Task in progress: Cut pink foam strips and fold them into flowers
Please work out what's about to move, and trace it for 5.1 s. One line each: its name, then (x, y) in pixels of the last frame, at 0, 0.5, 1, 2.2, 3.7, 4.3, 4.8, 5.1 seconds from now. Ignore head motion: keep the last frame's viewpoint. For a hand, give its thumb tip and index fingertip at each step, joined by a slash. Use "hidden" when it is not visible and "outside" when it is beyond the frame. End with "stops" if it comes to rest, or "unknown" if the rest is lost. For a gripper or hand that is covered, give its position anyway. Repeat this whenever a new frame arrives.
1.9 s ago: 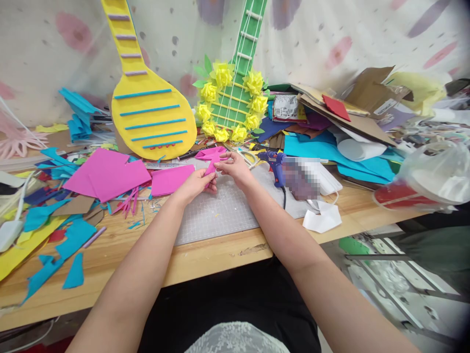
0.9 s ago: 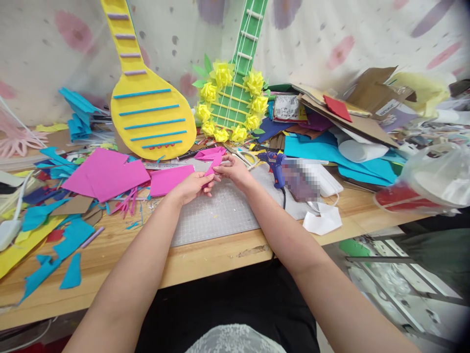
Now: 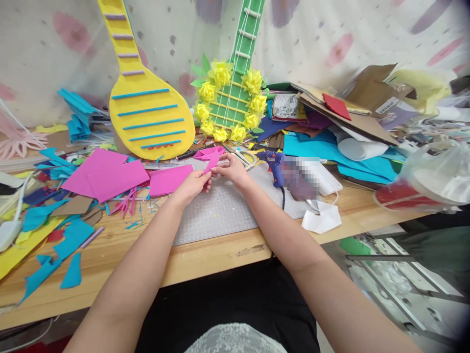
folded pink foam petal: (211, 164) (210, 168) (213, 172) (216, 174) (215, 166) stops
left hand: (214, 173)/(216, 178) (216, 173)/(222, 176) (218, 176)/(225, 179) (219, 179)/(225, 186) (213, 172)/(214, 179) (213, 170)/(214, 175) (217, 174)/(211, 169) (212, 173)/(206, 166)
right hand: (208, 170)/(217, 161) (210, 168)/(217, 160) (207, 167)/(218, 160) (222, 156)/(220, 161) (218, 155)/(223, 161) (217, 154)/(221, 161) (221, 154)/(224, 158) (224, 161)/(229, 154)

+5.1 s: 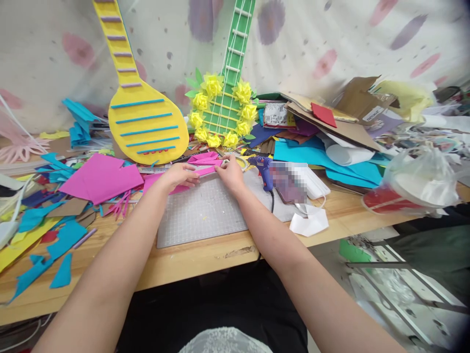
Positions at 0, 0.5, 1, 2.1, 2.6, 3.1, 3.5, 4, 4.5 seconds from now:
folded pink foam petal: (206, 171) (207, 172) (209, 171) (199, 169) (200, 170) (204, 169) (202, 164) (197, 174) (195, 177)
folded pink foam petal: (203, 159) (203, 159) (209, 158) (193, 165) (181, 169) (186, 176) (188, 178) stops
left hand: (203, 177)/(198, 171) (198, 175)/(192, 165) (202, 161)/(202, 152) (196, 171)/(193, 171) (183, 171)/(177, 172) (191, 171)/(186, 174) (193, 173)/(185, 168) (193, 170)/(189, 165) (189, 169)/(192, 168)
right hand: (216, 166)/(221, 159) (220, 168)/(224, 161) (224, 164)/(224, 161) (194, 175)/(199, 173) (199, 175)/(201, 172) (210, 174)/(210, 167) (201, 170)/(205, 170) (198, 172)/(199, 175) (198, 178)/(200, 177)

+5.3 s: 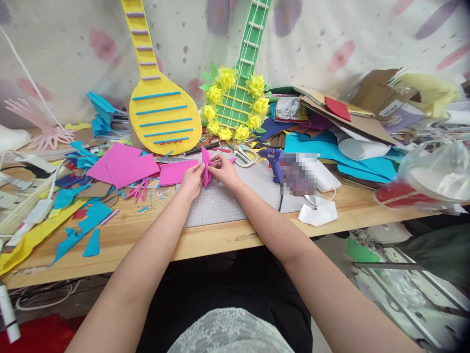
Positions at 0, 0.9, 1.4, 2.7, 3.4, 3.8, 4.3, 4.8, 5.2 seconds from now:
folded pink foam petal: (206, 167) (206, 166) (212, 170) (213, 161) (213, 161) (213, 160) (214, 159) (211, 162) (210, 164)
folded pink foam petal: (204, 167) (204, 166) (211, 170) (212, 161) (212, 161) (212, 160) (212, 159) (210, 162) (209, 164)
left hand: (207, 163)/(208, 163) (206, 163)/(206, 161) (215, 168)/(218, 165) (215, 173)/(215, 175) (212, 174)/(213, 178) (216, 170)/(213, 173) (217, 170)/(216, 173) (218, 165)/(214, 170) (220, 164)/(216, 170)
right hand: (208, 168)/(211, 163) (207, 168)/(211, 164) (211, 158)/(217, 160) (213, 157)/(219, 160) (212, 158)/(218, 163) (211, 158)/(218, 163) (215, 155)/(222, 160) (210, 159)/(217, 164) (210, 159)/(218, 165)

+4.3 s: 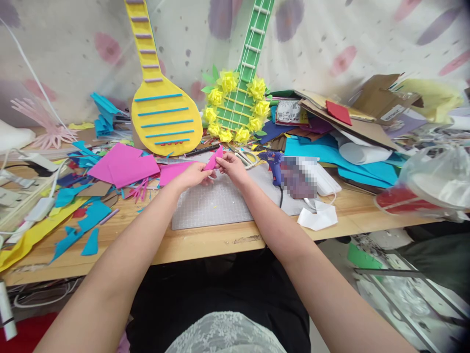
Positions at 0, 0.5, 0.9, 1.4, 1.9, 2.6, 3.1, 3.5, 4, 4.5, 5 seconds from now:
folded pink foam petal: (214, 161) (211, 163) (210, 166) (210, 171) (210, 174) (205, 172) (208, 171) (211, 167) (211, 165) (209, 165) (213, 161)
folded pink foam petal: (212, 161) (210, 163) (209, 166) (209, 172) (208, 175) (204, 173) (206, 172) (210, 167) (210, 165) (208, 165) (211, 160)
left hand: (217, 172)/(216, 174) (217, 167)/(214, 171) (220, 166)/(216, 172) (221, 168)/(217, 173) (221, 170)/(217, 175) (214, 166)/(214, 173) (212, 165)/(214, 173) (211, 166)/(211, 175) (204, 169)/(203, 177) (202, 163)/(202, 172) (210, 167)/(207, 167)
right hand: (215, 156)/(222, 162) (210, 160)/(217, 166) (210, 161)/(218, 167) (209, 160)/(217, 166) (214, 154)/(221, 165) (211, 160)/(216, 165) (208, 163)/(214, 168) (212, 158)/(219, 165) (213, 158)/(219, 164) (213, 156)/(220, 164) (222, 155)/(226, 160)

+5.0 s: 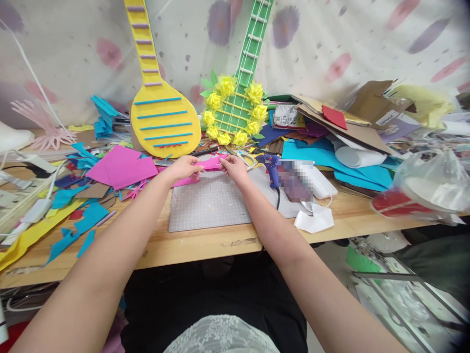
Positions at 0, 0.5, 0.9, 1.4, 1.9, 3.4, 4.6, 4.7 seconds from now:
folded pink foam petal: (211, 164) (217, 164) (220, 166) (220, 167) hidden (218, 168) hidden hidden
folded pink foam petal: (209, 163) (216, 163) (220, 165) (219, 166) hidden (217, 167) hidden hidden
left hand: (208, 170)/(205, 170) (202, 162)/(207, 152) (217, 174)/(217, 165) stops
right hand: (220, 158)/(224, 163) (228, 160)/(228, 167) (227, 166)/(225, 172) (226, 167)/(226, 168) (216, 172)/(215, 164) (215, 174)/(221, 163) (215, 176)/(218, 165) unknown

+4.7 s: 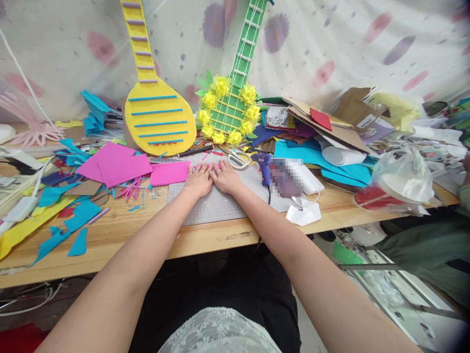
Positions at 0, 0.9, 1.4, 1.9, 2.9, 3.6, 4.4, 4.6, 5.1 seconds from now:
folded pink foam petal: hidden (210, 167) (211, 165) (215, 164) (207, 157) stops
pink foam rectangle: (170, 173) (170, 173) (170, 173) (170, 173) (170, 173) (173, 172) (173, 172) (174, 171) (162, 148)
left hand: (212, 176)/(211, 166) (210, 177)/(206, 166) (207, 172)/(206, 155) (208, 167)/(209, 163) (180, 169)/(179, 164) (181, 179)/(180, 180) (179, 174)/(177, 170) (179, 173)/(179, 170) (167, 153)/(164, 142)

